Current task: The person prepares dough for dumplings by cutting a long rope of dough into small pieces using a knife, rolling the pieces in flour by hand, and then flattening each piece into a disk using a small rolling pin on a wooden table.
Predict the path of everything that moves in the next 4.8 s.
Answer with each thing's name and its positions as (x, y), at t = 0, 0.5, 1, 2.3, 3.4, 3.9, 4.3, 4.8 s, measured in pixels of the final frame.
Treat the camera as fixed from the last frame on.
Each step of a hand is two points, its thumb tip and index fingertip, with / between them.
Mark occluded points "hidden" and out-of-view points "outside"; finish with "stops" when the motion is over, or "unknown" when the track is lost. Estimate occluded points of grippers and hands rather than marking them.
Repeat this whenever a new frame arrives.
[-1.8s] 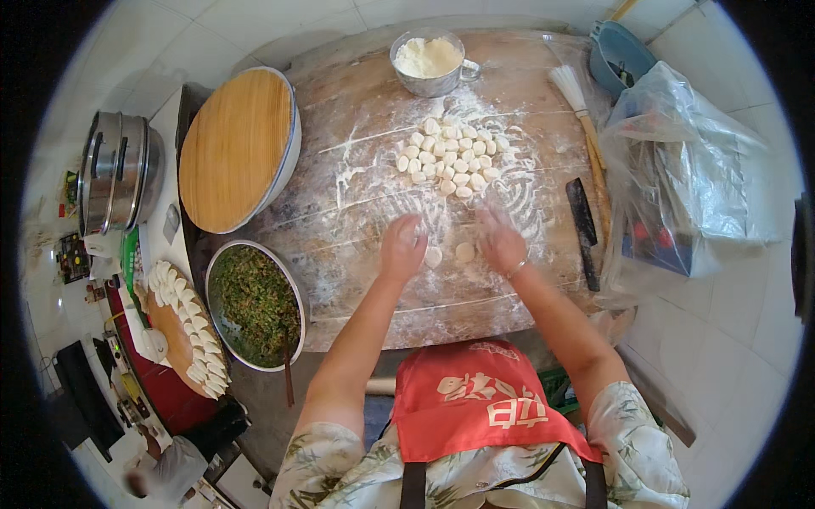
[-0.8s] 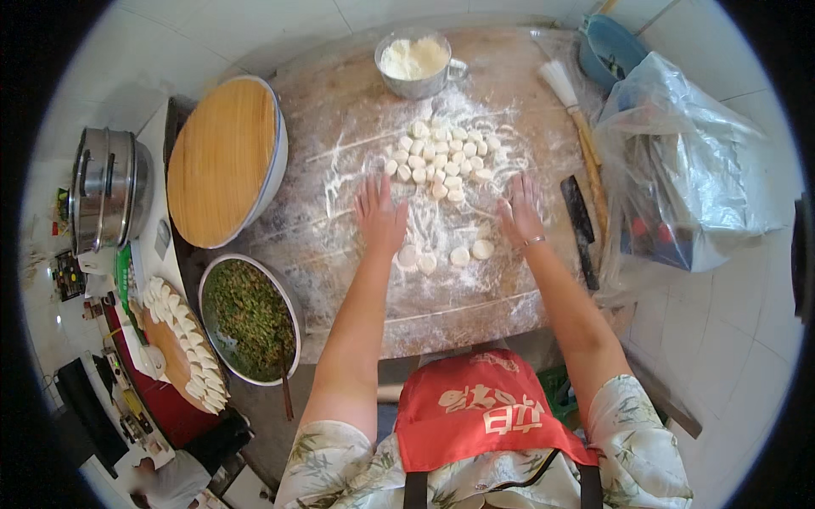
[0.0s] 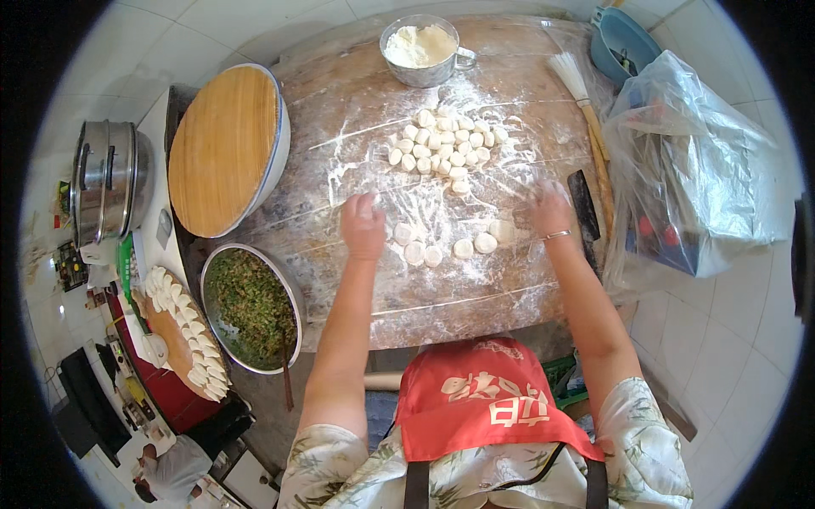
left hand: (380, 211)/(375, 194) (391, 188)/(373, 162) (390, 189)/(388, 164) (415, 173)/(402, 147) (379, 214)/(377, 198) (403, 164)/(400, 150) (407, 151)/(390, 124) (400, 177)/(404, 161)
right hand: (529, 195)/(534, 181) (510, 185)/(535, 159) (460, 202)/(476, 182) (503, 148)/(499, 130) (491, 197)/(496, 180) (528, 152)/(534, 150) (502, 140)/(524, 114) (484, 188)/(490, 165)

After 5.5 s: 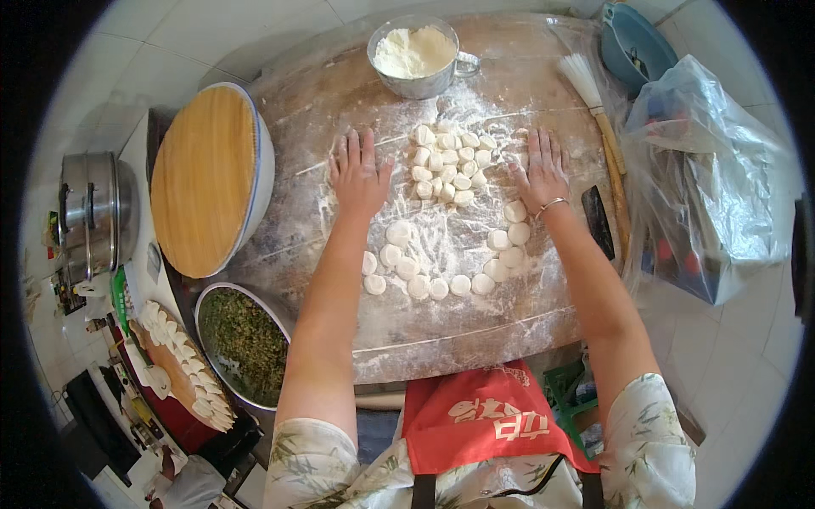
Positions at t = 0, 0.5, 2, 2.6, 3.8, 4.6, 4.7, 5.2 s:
left hand: (386, 168)/(369, 140) (417, 214)/(409, 187) (385, 193)/(374, 173) (383, 209)/(385, 188) (378, 186)/(376, 165) (389, 173)/(385, 164) (385, 166)/(379, 150) (399, 166)/(390, 144)
right hand: (513, 170)/(535, 137) (501, 173)/(494, 145) (522, 167)/(525, 153) (501, 198)/(502, 170) (529, 180)/(532, 152) (527, 154)/(538, 149) (523, 148)/(534, 134) (506, 167)/(512, 139)

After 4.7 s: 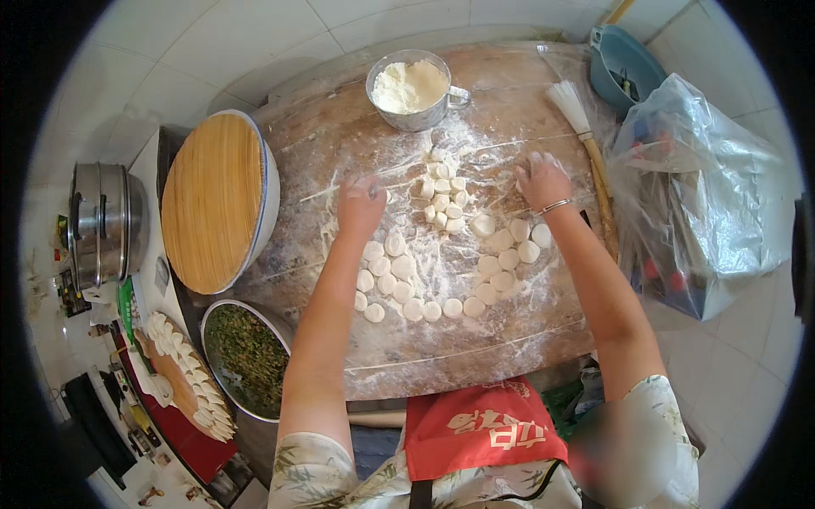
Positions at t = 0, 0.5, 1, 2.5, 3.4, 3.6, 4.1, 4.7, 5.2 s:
left hand: (383, 190)/(378, 175) (396, 190)/(388, 169) (420, 189)/(415, 176) (412, 220)/(407, 200) (408, 200)/(390, 172) (424, 256)/(420, 234) (374, 214)/(369, 199) (385, 244)/(386, 229) (399, 206)/(384, 188)
right hand: (514, 172)/(526, 157) (498, 191)/(504, 162) (458, 178)/(460, 171) (493, 205)/(486, 190) (480, 194)/(492, 160) (473, 260)/(475, 231) (490, 185)/(495, 178) (470, 250)/(477, 217) (497, 195)/(504, 181)

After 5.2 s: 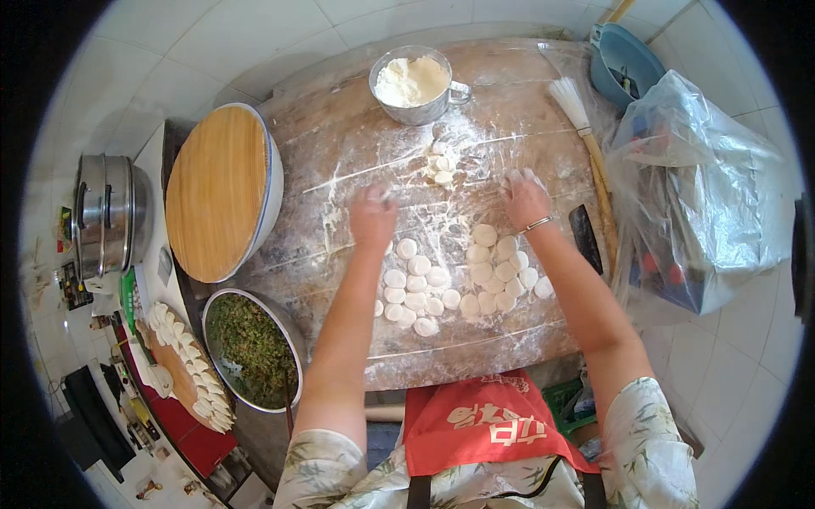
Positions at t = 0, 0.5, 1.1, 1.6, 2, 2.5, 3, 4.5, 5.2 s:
wooden rolling pin: (605, 216) (605, 216) (605, 216) (605, 216) (605, 216) (605, 216) (605, 216) (606, 214) (458, 254)
left hand: (400, 198)/(385, 181) (405, 209)/(397, 183) (393, 197)/(383, 183) (389, 176)/(368, 150) (380, 228)/(375, 206) (351, 257)/(335, 243) (349, 263)/(332, 247) (417, 278)/(388, 259) (472, 345)/(459, 310)
right hand: (496, 188)/(504, 175) (497, 202)/(501, 174) (449, 168)/(455, 163) (461, 174)/(479, 139) (451, 212)/(464, 186) (451, 167)/(451, 168) (416, 176)/(420, 138) (599, 230)/(610, 221) (480, 270)/(480, 248)

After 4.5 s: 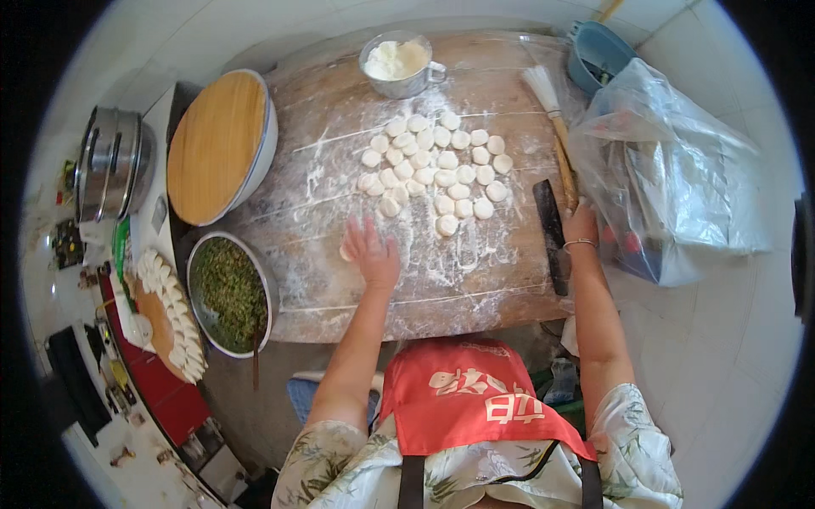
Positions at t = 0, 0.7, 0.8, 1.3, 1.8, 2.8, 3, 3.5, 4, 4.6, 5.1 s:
wooden rolling pin: (570, 191) (422, 211) (422, 209) (406, 272) (404, 280) (413, 308) (412, 293) (402, 268) (397, 276) (401, 267) (411, 254)
left hand: (389, 238)/(363, 217) (436, 308)/(425, 271) (435, 307)/(424, 270) (399, 284)/(381, 252) (388, 288)/(378, 255) (394, 331)/(381, 298) (393, 311)/(379, 278) (389, 277)/(369, 244) (384, 282)/(367, 249) (384, 270)/(368, 236) (397, 263)/(378, 230)
right hand: (566, 210)/(579, 204) (446, 233)/(448, 214) (453, 232)/(454, 213) (436, 266)/(445, 232) (433, 274)/(456, 238) (459, 309)/(459, 291) (455, 289)/(460, 264) (438, 256)/(463, 220) (435, 270)/(463, 235) (443, 266)/(478, 238) (450, 263)/(460, 240)

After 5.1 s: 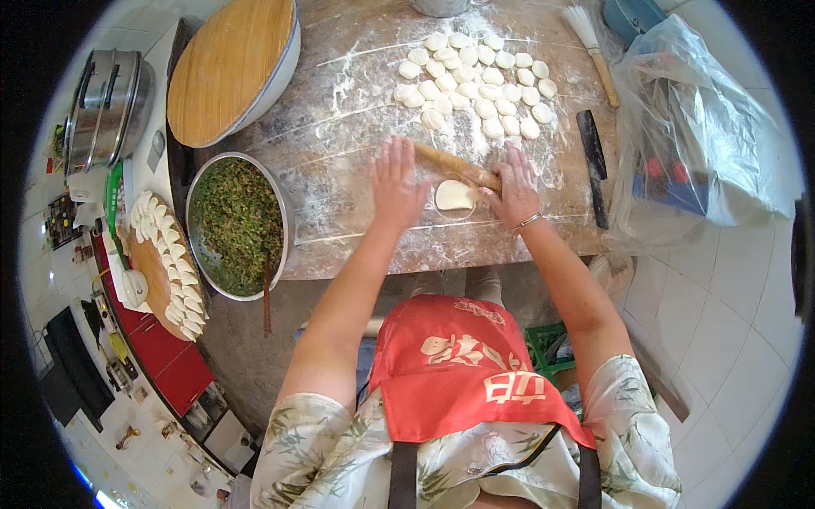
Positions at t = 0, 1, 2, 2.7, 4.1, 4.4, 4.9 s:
wooden rolling pin: (456, 167) (505, 158) (466, 210) (454, 216) (456, 216) (470, 187) (521, 137)
small white dough piece: (455, 196) (320, 162) stops
small white dough piece: hidden (484, 227) (473, 202) (468, 201) (474, 208) (475, 211) (382, 200)
left hand: (431, 184)/(412, 148) (496, 237)/(476, 198) (445, 238)/(431, 195) (435, 238)/(420, 197) (430, 248)/(409, 210) (444, 210)/(422, 173) (434, 220)/(405, 193)
right hand: (487, 188)/(499, 164) (534, 198)/(541, 178) (501, 216)/(505, 195) (487, 209)/(509, 170) (491, 210)/(513, 169) (506, 193)/(521, 162) (540, 178)/(551, 171)

